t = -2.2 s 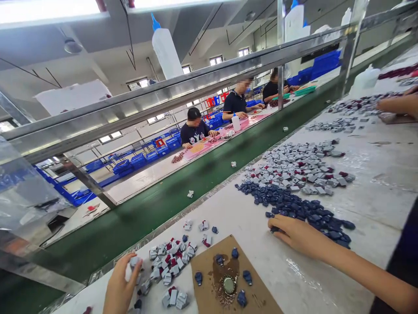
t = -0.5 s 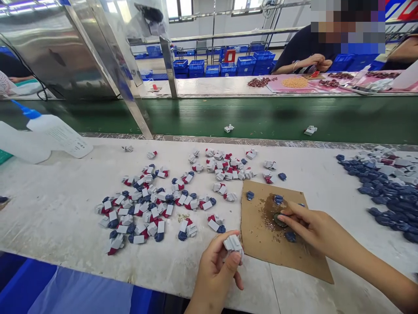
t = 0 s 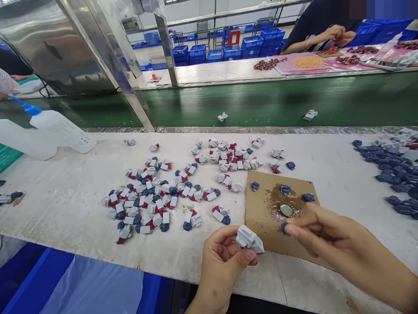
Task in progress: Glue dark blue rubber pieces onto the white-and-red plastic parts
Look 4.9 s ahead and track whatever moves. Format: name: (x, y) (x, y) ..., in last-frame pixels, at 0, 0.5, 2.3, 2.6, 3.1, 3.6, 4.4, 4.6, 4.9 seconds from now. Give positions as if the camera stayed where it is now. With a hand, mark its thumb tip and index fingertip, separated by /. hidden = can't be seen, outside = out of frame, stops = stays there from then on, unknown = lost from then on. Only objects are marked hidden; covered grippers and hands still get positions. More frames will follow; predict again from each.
white-and-red plastic part: (249, 239) (259, 248) hidden hidden hidden hidden hidden hidden hidden
dark blue rubber piece: (285, 229) (275, 247) hidden hidden hidden hidden hidden hidden hidden
white-and-red plastic part: (223, 117) (223, 117) (223, 117) (188, 98) (296, 186) (250, 232) (248, 232) (246, 233) (256, 246)
dark blue rubber piece: hidden hidden hidden hidden outside (362, 215) (286, 209) (286, 221) (287, 251)
left hand: (262, 249)/(248, 232) (275, 259)/(258, 241) (178, 134)/(174, 121) (178, 112)/(173, 110) (246, 190)/(227, 184) (255, 236)/(245, 224) (256, 237)/(247, 225) (258, 239)/(247, 227) (267, 260)/(255, 238)
right hand: (287, 225)/(296, 239) (273, 246)/(293, 271) unknown

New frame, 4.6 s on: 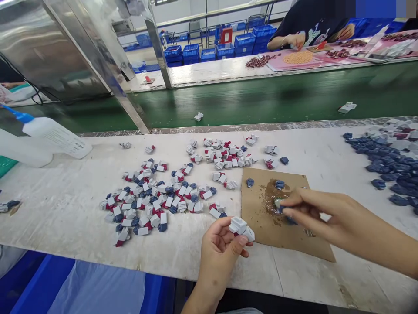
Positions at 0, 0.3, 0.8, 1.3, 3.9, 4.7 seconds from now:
white-and-red plastic part: (241, 229) (253, 241) (259, 248) (262, 249) hidden hidden
dark blue rubber piece: (279, 214) (278, 243) (276, 249) (275, 255) hidden hidden
white-and-red plastic part: (199, 116) (199, 116) (199, 116) (199, 116) hidden (247, 227)
dark blue rubber piece: hidden hidden hidden hidden (364, 165) (326, 195)
left hand: (251, 233)/(242, 222) (259, 252)/(248, 232) (268, 261)/(255, 240) (271, 262)/(257, 244) unknown

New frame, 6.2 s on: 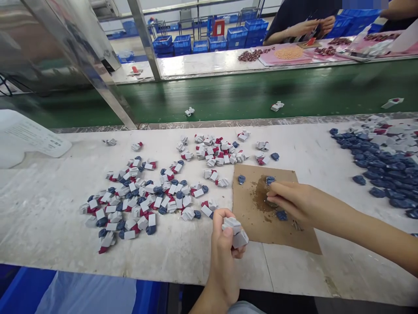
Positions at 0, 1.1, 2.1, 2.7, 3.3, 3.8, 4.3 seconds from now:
white-and-red plastic part: (235, 232) (236, 242) (269, 265) (251, 249) (180, 229) stops
dark blue rubber piece: (270, 197) (252, 248) (281, 279) (260, 259) (190, 225) stops
left hand: (233, 217)/(233, 226) (225, 233)/(234, 232) (258, 249)/(275, 260) (238, 234)/(256, 242) (123, 188)/(121, 170) unknown
right hand: (269, 197)/(282, 207) (256, 240)/(260, 255) (288, 200)/(250, 253) (261, 197)/(238, 240) unknown

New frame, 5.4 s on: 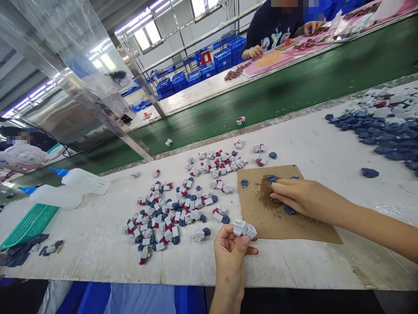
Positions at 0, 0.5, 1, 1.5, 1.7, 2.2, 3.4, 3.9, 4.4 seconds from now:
white-and-red plastic part: (244, 229) (244, 233) (237, 227) (245, 231) (246, 233) (252, 232) hidden hidden (227, 255)
dark blue rubber piece: (274, 195) (275, 217) (273, 228) (263, 234) (263, 238) (268, 233) hidden hidden hidden
left hand: (251, 233)/(244, 231) (232, 232)/(237, 234) (241, 235)/(239, 227) (256, 237)/(246, 223) (259, 239)/(254, 236) (259, 236)/(261, 240) (120, 158)/(116, 156) (121, 152)/(117, 151) (129, 233)/(145, 227)
right hand: (270, 195)/(287, 202) (266, 209)/(281, 216) (264, 226)/(281, 230) (259, 228)/(270, 237) (258, 232)/(270, 243) (277, 186)/(252, 199) unknown

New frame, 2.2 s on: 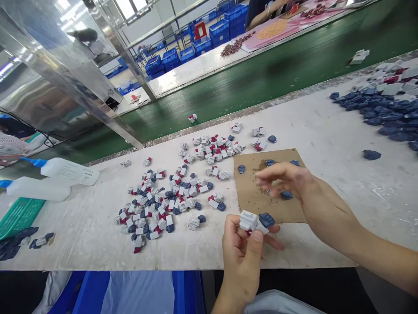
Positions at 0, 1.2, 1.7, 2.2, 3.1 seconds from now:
white-and-red plastic part: (251, 222) hidden hidden (226, 235) (213, 241)
white-and-red plastic part: (177, 114) (177, 114) hidden hidden (206, 217)
left hand: (256, 224)/(257, 227) (106, 146)/(101, 145) (107, 140)/(102, 139) (119, 226)/(137, 218) (196, 228)/(200, 218)

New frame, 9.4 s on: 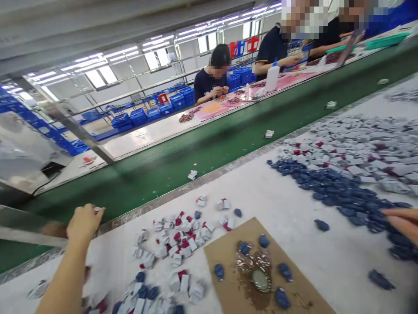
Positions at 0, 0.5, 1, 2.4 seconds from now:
white-and-red plastic part: (97, 209) hidden outside outside
dark blue rubber piece: hidden (312, 196) (295, 276) (263, 313)
left hand: (109, 200)/(101, 215) outside outside outside

